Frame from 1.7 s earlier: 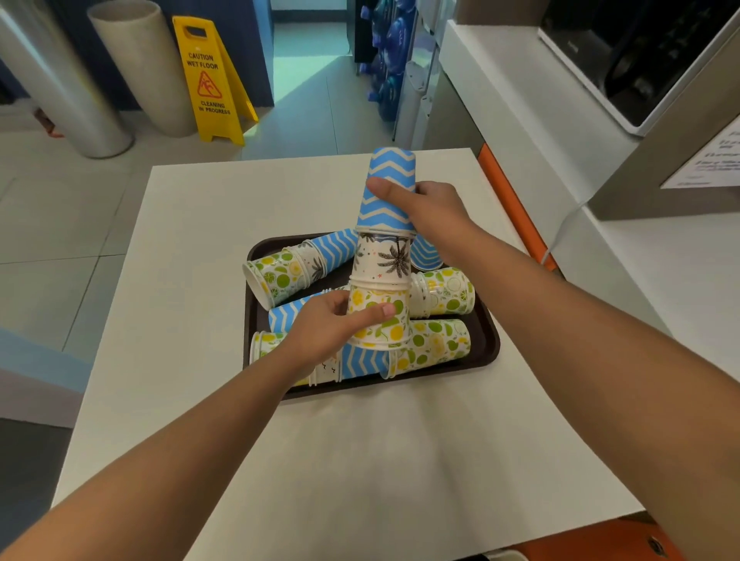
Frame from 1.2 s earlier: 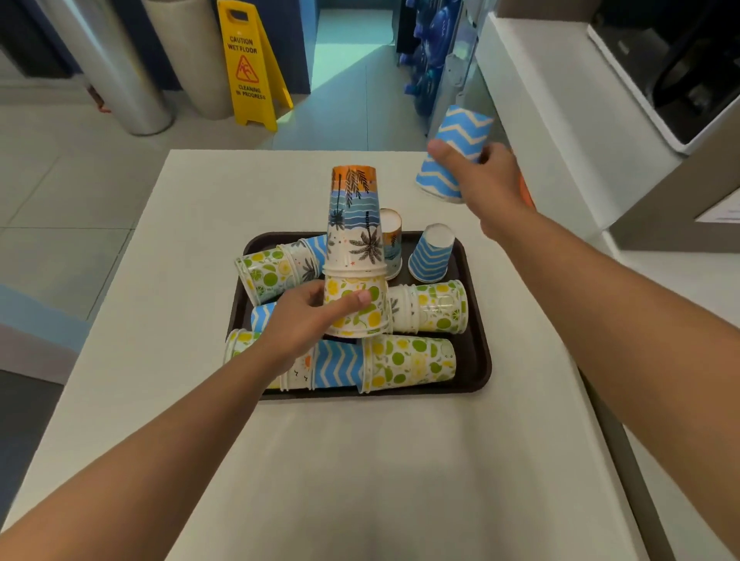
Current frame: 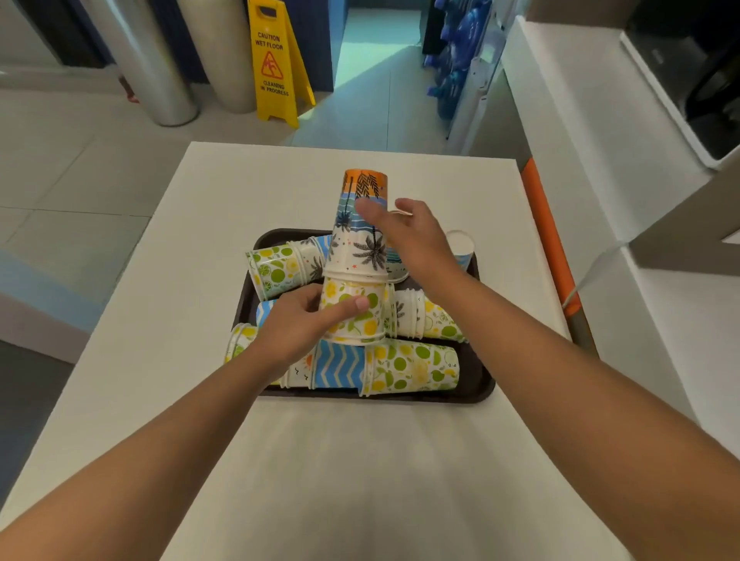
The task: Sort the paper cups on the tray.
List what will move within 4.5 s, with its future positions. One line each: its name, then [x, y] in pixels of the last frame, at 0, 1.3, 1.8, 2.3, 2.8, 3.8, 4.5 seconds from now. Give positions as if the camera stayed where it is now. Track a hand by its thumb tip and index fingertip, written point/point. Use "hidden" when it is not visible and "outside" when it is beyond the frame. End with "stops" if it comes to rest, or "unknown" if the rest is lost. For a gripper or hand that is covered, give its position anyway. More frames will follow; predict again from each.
palm beach paper cup: [361, 222] [400, 205] [400, 239] [392, 236] stops
citrus print paper cups: [356, 310] [303, 254] [304, 244] [329, 249] [385, 232] [382, 202] [339, 236]
blue zigzag paper cup: [323, 248] [323, 248] [323, 248] [323, 248] [323, 248] [303, 181] [249, 208]
palm beach paper cup: [310, 259] [310, 259] [310, 259] [310, 259] [310, 259] [306, 247] [279, 267]
left hand: [372, 301]/[357, 298] [306, 265]/[310, 273] [307, 255]/[315, 265] [338, 260]/[308, 287] [331, 216]/[323, 213] [333, 208]/[312, 179] [285, 232]/[263, 199]
right hand: [358, 205]/[386, 203] [365, 217]/[414, 189] [382, 222]/[418, 198] [304, 235]/[339, 233] [371, 216]/[388, 219] [366, 186]/[396, 187] [320, 249]/[361, 218]

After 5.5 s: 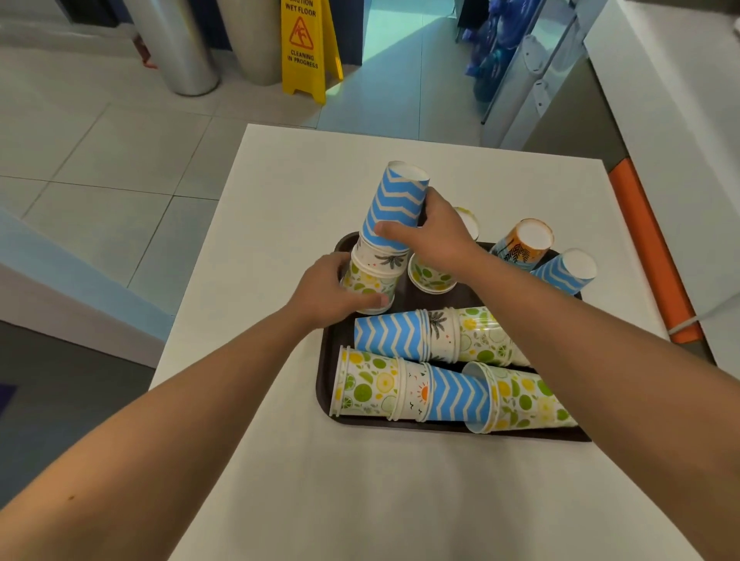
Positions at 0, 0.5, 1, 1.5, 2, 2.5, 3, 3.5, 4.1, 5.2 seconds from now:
blue zigzag paper cup: [394, 206] [419, 186] [605, 170] [694, 238] [588, 269] [563, 266] [597, 284] stops
palm beach paper cup: [382, 256] [395, 242] [488, 264] [560, 252] [548, 234] [535, 227] [568, 217] [563, 236] [625, 159] [522, 252]
citrus print paper cups: [370, 283] [385, 279] [486, 349] [605, 377] [604, 345] [596, 325] [624, 334] [591, 358] [548, 323] [495, 264]
left hand: [385, 298]/[363, 264] [399, 288]/[372, 260] [464, 332]/[426, 289] [521, 339]/[480, 303] [524, 323]/[481, 296] [529, 318]/[482, 291] [543, 311]/[510, 296] [530, 324]/[500, 317] [508, 332]/[464, 319] [474, 282]/[439, 266]
right hand: [377, 224]/[398, 195] [391, 198]/[415, 177] [518, 173]/[528, 152] [613, 246]/[649, 213] [555, 280]/[581, 247] [543, 287]/[564, 251] [564, 206]/[577, 184] [508, 234]/[515, 236] [573, 145]/[573, 155] [501, 238]/[539, 189]

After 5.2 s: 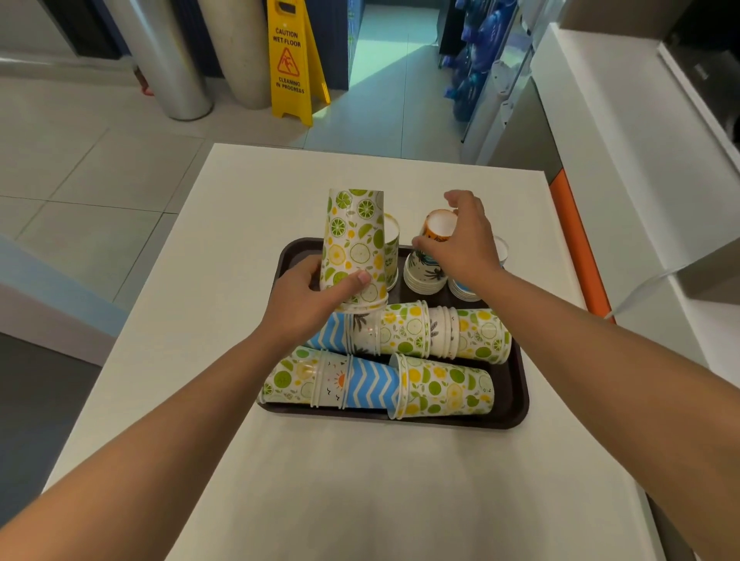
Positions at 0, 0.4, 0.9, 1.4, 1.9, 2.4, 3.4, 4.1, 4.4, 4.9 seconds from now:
palm beach paper cup: [431, 250] [431, 248] [431, 245] [432, 274] stops
citrus print paper cups: [354, 250] [338, 180] [379, 227] [369, 254] stops
blue zigzag paper cups: [331, 333] [331, 333] [331, 333] [331, 333] [328, 343] [330, 339] [317, 211] [377, 231] [393, 220] [519, 136]
palm beach paper cups: [364, 332] [364, 332] [364, 332] [364, 332] [365, 330] [373, 328] [348, 269] [373, 290] [381, 286] [391, 240]
citrus print paper cups: [404, 329] [404, 329] [404, 329] [404, 329] [403, 331] [411, 332] [357, 298] [365, 317] [367, 327] [380, 320]
sunny beach paper cups: [443, 332] [443, 332] [443, 332] [443, 332] [443, 332] [448, 334] [370, 319] [363, 337] hidden hidden
citrus print paper cups: [483, 335] [483, 335] [483, 335] [483, 335] [469, 336] [469, 336] [376, 338] [361, 350] [363, 351] [370, 349]
left hand: [365, 273]/[351, 263] [369, 224]/[337, 204] [393, 262]/[362, 235] [362, 287]/[339, 251] [324, 331]/[324, 301] [328, 333]/[326, 302] [347, 222]/[300, 161] [398, 237]/[381, 174] [397, 311]/[372, 216] [422, 277]/[394, 223]
right hand: [414, 238]/[447, 194] [425, 243]/[457, 197] [432, 250]/[457, 208] [442, 271]/[474, 225] [477, 346]/[467, 316] [471, 353]/[468, 323] [377, 344]/[391, 298] [373, 249]/[402, 192] [382, 234]/[409, 187] [483, 143]/[521, 108]

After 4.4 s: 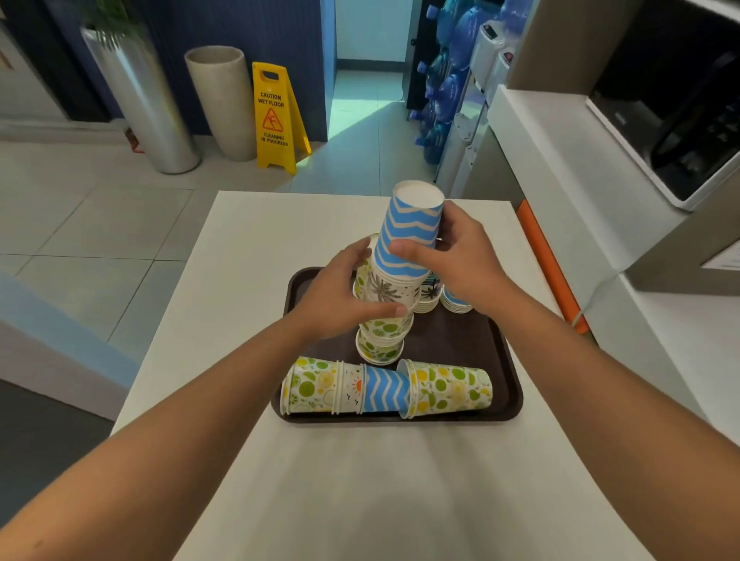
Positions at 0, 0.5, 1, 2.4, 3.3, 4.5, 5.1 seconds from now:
blue zigzag paper cups: [408, 229] [486, 168] [489, 245] [464, 278] stops
palm beach paper cups: [393, 290] [398, 253] [402, 255] [415, 235] [425, 220] [449, 214] [422, 257]
citrus print paper cups: [385, 324] [392, 318] [399, 321] [401, 302] [397, 306] [379, 272] [389, 267]
sunny beach paper cups: hidden hidden hidden [396, 337] hidden [381, 327] [384, 326]
citrus print paper cups: [379, 350] [385, 349] [402, 346] [393, 353] [388, 351] [378, 348] [379, 348]
left hand: [407, 311]/[378, 238] [424, 283]/[397, 242] [428, 282]/[395, 246] [423, 315]/[390, 272] [416, 312]/[392, 283] [396, 304]/[369, 279] [398, 302]/[377, 279]
right hand: [393, 246]/[409, 211] [465, 175]/[487, 151] [467, 249]/[499, 234] [389, 266]/[414, 225] [396, 238]/[420, 213] [424, 230]/[456, 212] [362, 274]/[396, 245]

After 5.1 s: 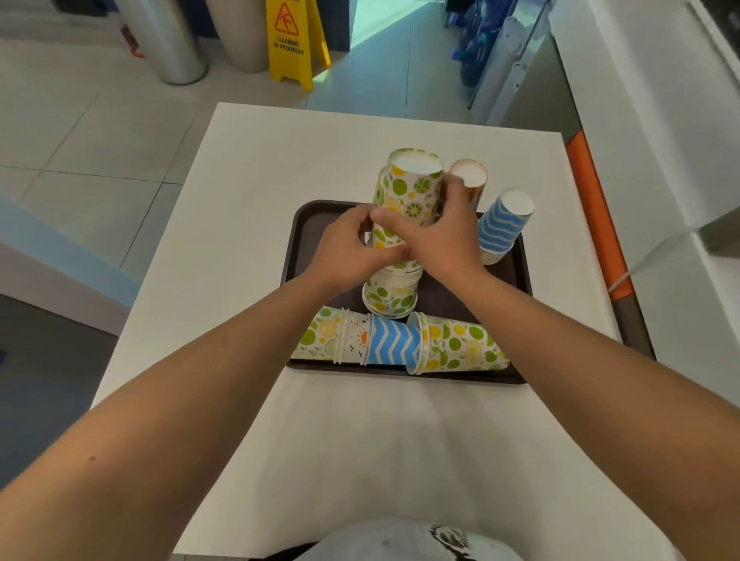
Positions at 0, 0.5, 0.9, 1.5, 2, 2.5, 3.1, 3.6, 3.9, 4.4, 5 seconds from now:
citrus print paper cups: [408, 206] [443, 208] [482, 141] [442, 66] [382, 204] [390, 201] [400, 198] stops
blue zigzag paper cups: hidden hidden [429, 224] [336, 141] [314, 124] [408, 163] [551, 100] [567, 165] [511, 216] [524, 205] [524, 205]
sunny beach paper cups: [397, 275] [411, 266] [409, 254] [330, 215] [313, 199] [387, 235] [461, 201] [448, 189] [430, 189] [487, 185] [498, 163]
citrus print paper cups: [390, 300] [398, 290] [394, 285] [326, 257] [315, 251] [374, 284] [422, 283] [426, 280] [419, 280] [454, 281] [431, 295]
left hand: [416, 249]/[393, 219] [413, 305]/[393, 264] [404, 294]/[394, 259] [337, 263]/[327, 239] [325, 253]/[314, 230] [392, 291]/[379, 250] [444, 291]/[433, 262] [448, 282]/[427, 257] [440, 281]/[419, 264] [475, 281]/[460, 263] [451, 302]/[440, 282]
right hand: [376, 212]/[420, 178] [421, 197]/[451, 184] [466, 119]/[485, 123] [412, 35]/[456, 49] [363, 172]/[428, 146] [369, 144]/[399, 135] [528, 56]/[545, 67] [542, 151]/[579, 143] [495, 212]/[532, 189] [460, 177]/[492, 159] [459, 154]/[477, 154]

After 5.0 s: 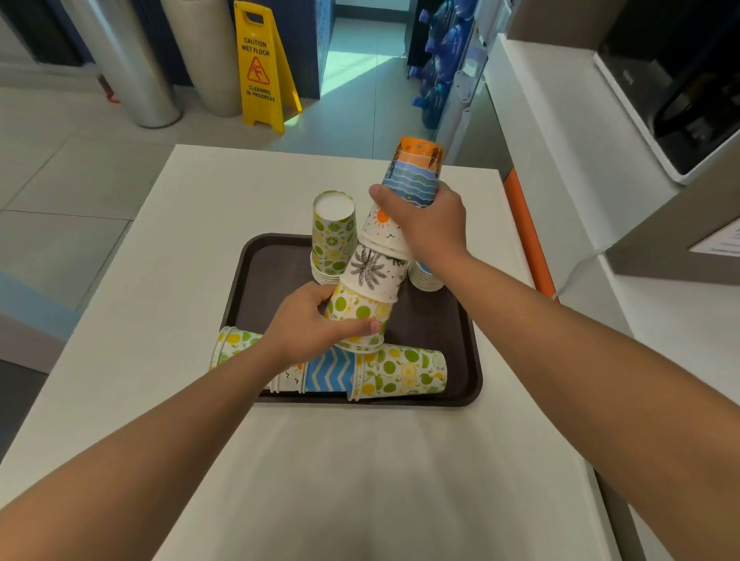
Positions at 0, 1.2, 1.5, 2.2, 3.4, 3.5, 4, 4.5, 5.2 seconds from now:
sunny beach paper cups: [404, 197] [378, 264] [378, 264] [378, 264] hidden hidden hidden hidden hidden
palm beach paper cup: [376, 272] [338, 213] [369, 197] [397, 215] [391, 227] stops
citrus print paper cups: [357, 319] [328, 295] [338, 289] [314, 241] [338, 228] [337, 227] [335, 233] stops
stack of mixed paper cups: [331, 369] [331, 369] [331, 369] [331, 369] [331, 369] [331, 369] [331, 369] [328, 367] [353, 317]
left hand: [377, 325]/[366, 307] [347, 298]/[334, 286] [357, 306]/[339, 287] [330, 274]/[319, 258] [354, 260]/[327, 229] [355, 266]/[325, 230] [296, 352]/[285, 296] [271, 397]/[275, 343] [343, 361]/[322, 318]
right hand: [373, 189]/[395, 189] [329, 195]/[382, 162] [331, 194]/[381, 172] [380, 211]/[422, 183] [378, 229]/[411, 199] [378, 231]/[413, 202] [373, 330]/[395, 307] [373, 335]/[430, 349] [384, 265]/[407, 239]

